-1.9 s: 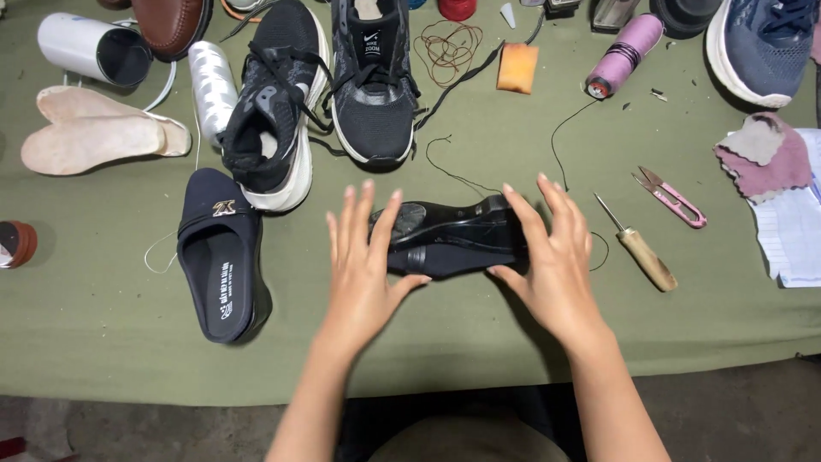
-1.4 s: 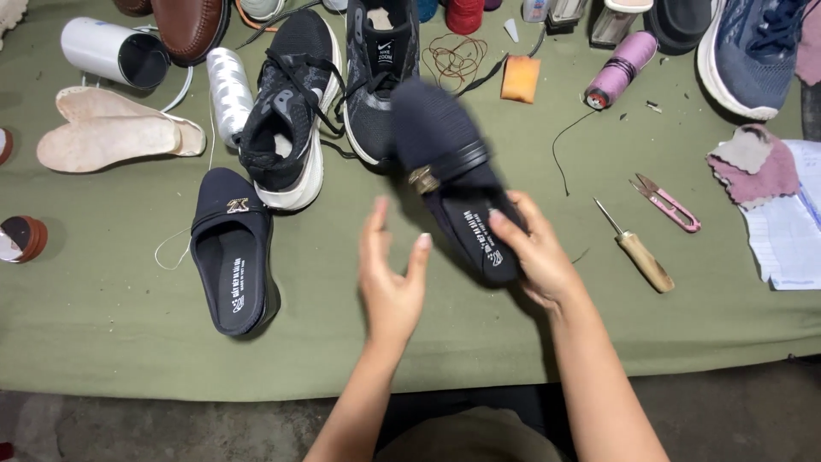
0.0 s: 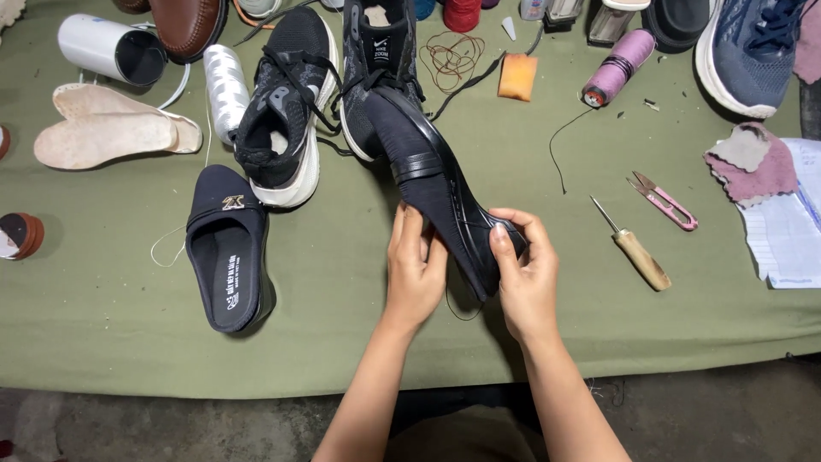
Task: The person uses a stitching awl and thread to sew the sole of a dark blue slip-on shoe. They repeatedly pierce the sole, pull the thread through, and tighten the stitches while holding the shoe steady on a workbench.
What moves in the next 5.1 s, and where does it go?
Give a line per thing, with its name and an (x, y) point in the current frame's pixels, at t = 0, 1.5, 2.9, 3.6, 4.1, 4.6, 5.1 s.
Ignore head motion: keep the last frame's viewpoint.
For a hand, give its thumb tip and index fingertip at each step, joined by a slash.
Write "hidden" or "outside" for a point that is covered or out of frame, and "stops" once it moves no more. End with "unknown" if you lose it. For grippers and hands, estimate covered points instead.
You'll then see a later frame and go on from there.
dark blue slip-on shoe: (443, 193) (456, 214) (465, 216) (474, 227) (467, 225) (453, 236) (483, 223)
black stitching thread: (457, 312) (457, 312) (457, 312) (520, 332) (499, 305) stops
left hand: (437, 233)/(431, 184) (438, 199)/(451, 201) (473, 257)/(467, 223) (509, 352)/(522, 349) (456, 234)/(464, 217) (438, 251)/(437, 214) (487, 220)/(484, 225)
right hand: (500, 228)/(495, 212) (484, 257)/(483, 232) (507, 241)/(491, 227) (519, 250)/(522, 229) (493, 257)/(497, 234) (495, 275)/(497, 252) (525, 251)/(514, 243)

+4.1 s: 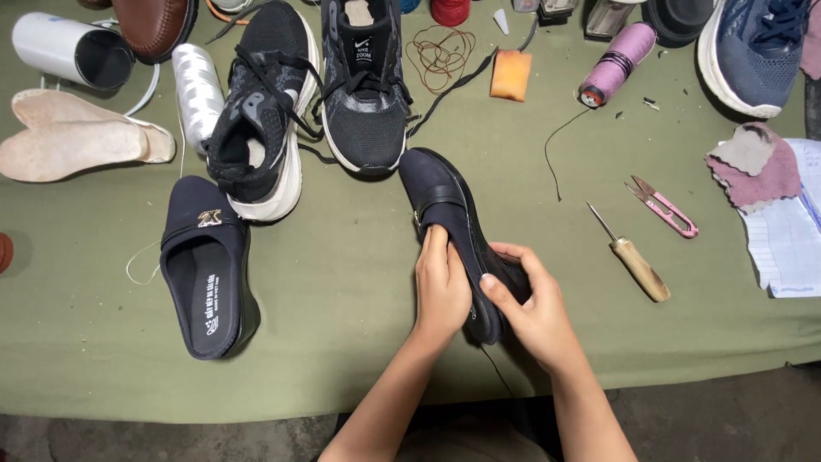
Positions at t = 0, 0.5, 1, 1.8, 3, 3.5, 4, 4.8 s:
dark blue slip-on shoe: (457, 239) (443, 251) (475, 235) (473, 259) (449, 262) (461, 250) (489, 238) (526, 225)
left hand: (446, 248)/(454, 230) (427, 269)/(425, 229) (477, 236)/(474, 240) (477, 279)/(470, 298) (440, 285)/(441, 256) (465, 263)/(452, 281) (451, 304)/(453, 285) (440, 322)/(448, 308)
right hand: (484, 277)/(489, 249) (487, 295)/(489, 270) (518, 268)/(506, 257) (530, 280)/(527, 269) (497, 289)/(481, 275) (499, 283)/(484, 275) (511, 263)/(496, 247) (526, 253)/(543, 268)

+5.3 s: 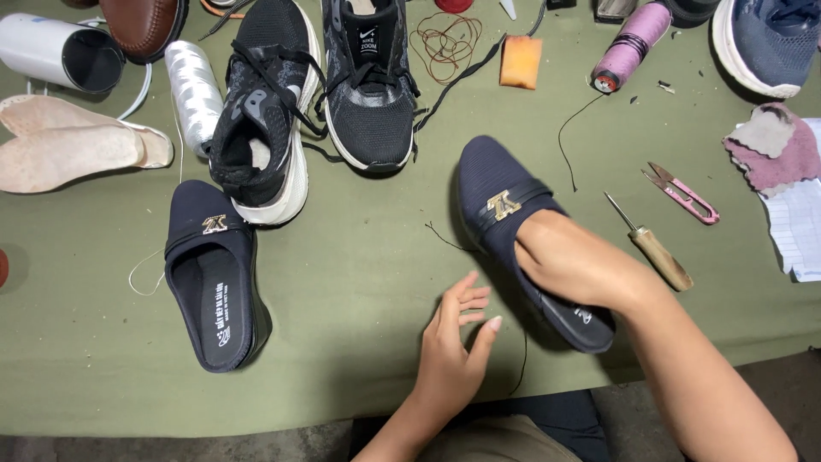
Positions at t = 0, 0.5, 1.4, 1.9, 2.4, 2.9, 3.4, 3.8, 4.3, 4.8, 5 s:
dark blue slip-on shoe: (520, 237) (512, 254) (508, 266) (485, 248) (477, 259) (471, 263) (459, 271) (460, 273) (463, 277) (466, 261) (465, 261)
left hand: (488, 317)/(477, 278) (515, 289)/(521, 258) (502, 309)/(516, 267) (524, 354)/(496, 301) outside/(547, 450) (463, 272)/(439, 224) (431, 282)/(453, 274) (423, 289)/(453, 275) (429, 283)/(453, 273) (433, 281)/(407, 234) (397, 244)/(362, 206)
right hand: (524, 248)/(540, 265) (512, 252)/(525, 272) (508, 265)/(525, 283) (477, 255)/(497, 266) (554, 272)/(544, 250) (509, 279)/(498, 277) (514, 302)/(508, 276) (535, 296)/(536, 305) (550, 293)/(547, 282) (528, 302)/(533, 247) (532, 314)/(541, 248)

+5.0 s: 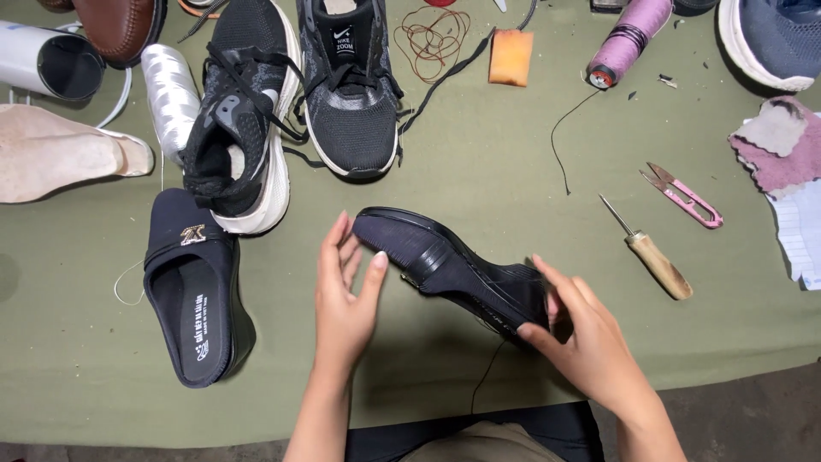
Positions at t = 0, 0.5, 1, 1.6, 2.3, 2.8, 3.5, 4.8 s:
dark blue slip-on shoe: (455, 271) (444, 275) (445, 239) (415, 227) (465, 295) (497, 304) (475, 347) (501, 264)
left hand: (380, 258)/(345, 217) (336, 242)/(327, 222) (335, 297)/(338, 258) (393, 268)/(425, 248) (440, 324)/(430, 345) (468, 341)/(496, 326) (487, 360)/(476, 287) (466, 362)/(433, 281)
right hand: (525, 327)/(535, 257) (517, 324)/(552, 246) (486, 299)/(538, 248) (461, 286)/(467, 252) (495, 303)/(515, 194) (548, 293)/(537, 212) (507, 390)/(495, 265) (598, 158)/(549, 158)

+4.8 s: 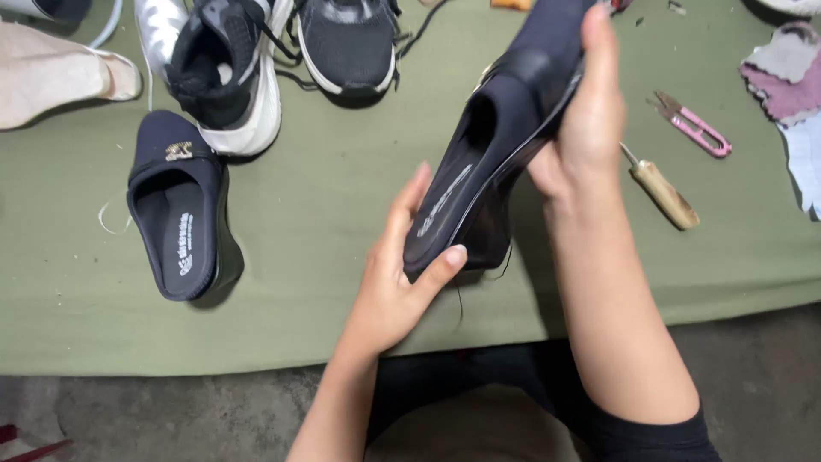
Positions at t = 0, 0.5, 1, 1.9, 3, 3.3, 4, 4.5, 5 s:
dark blue slip-on shoe: (494, 144) (420, 126) (450, 127) (450, 127) (440, 176) (439, 176) (436, 170) (454, 178) (471, 182)
wooden-handled stitching awl: (655, 184) (655, 184) (655, 184) (655, 184) (655, 184) (655, 184) (655, 184) (639, 168) (582, 145)
black stitching thread: (460, 302) (451, 195) (485, 194) (519, 191) (484, 252) (482, 271) (479, 235) (495, 240) (495, 240)
left hand: (454, 246)/(422, 171) (443, 209)/(404, 163) (390, 265)/(398, 274) (466, 367)/(484, 342) (460, 205)/(445, 166) (424, 201)/(448, 192) (440, 187)/(447, 185) (436, 157)/(427, 170) (466, 162)/(456, 169)
right hand: (600, 10)/(547, 28) (452, 223)/(441, 203) (511, 207)/(490, 225) (556, 150)/(539, 172) (536, 203)/(550, 133) (551, 221)/(546, 235) (605, 101)/(587, 91) (645, 186)/(646, 158) (558, 155)/(568, 121)

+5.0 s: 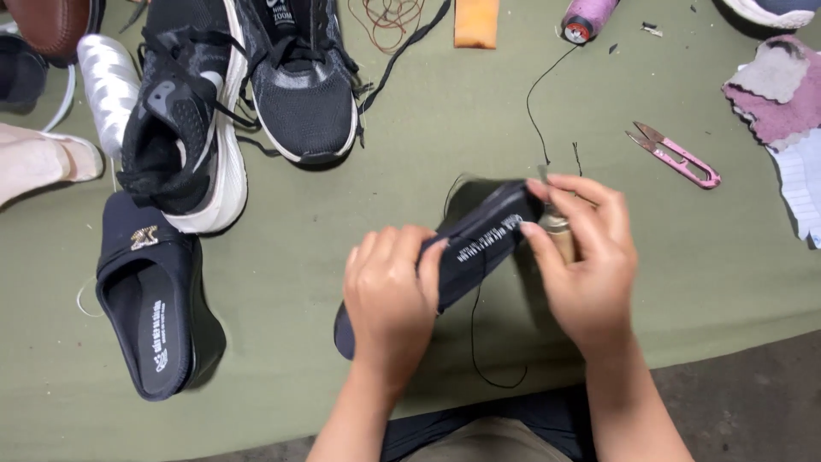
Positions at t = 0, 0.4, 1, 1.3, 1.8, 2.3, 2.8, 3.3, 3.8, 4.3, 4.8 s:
wooden-handled stitching awl: (554, 225) (533, 228) (533, 240) (537, 307) (500, 272) (470, 245) (472, 243) (476, 240) (484, 234) (482, 231) (473, 234)
right hand: (533, 224)/(540, 190) (485, 233)/(507, 206) (493, 248)/(518, 202) (537, 323)/(531, 279) (522, 274)/(522, 268) (568, 258)/(541, 272) (577, 263)/(542, 272) (582, 259)/(551, 269) (531, 257)/(562, 253) (530, 253)/(564, 248) (560, 255)/(539, 267)

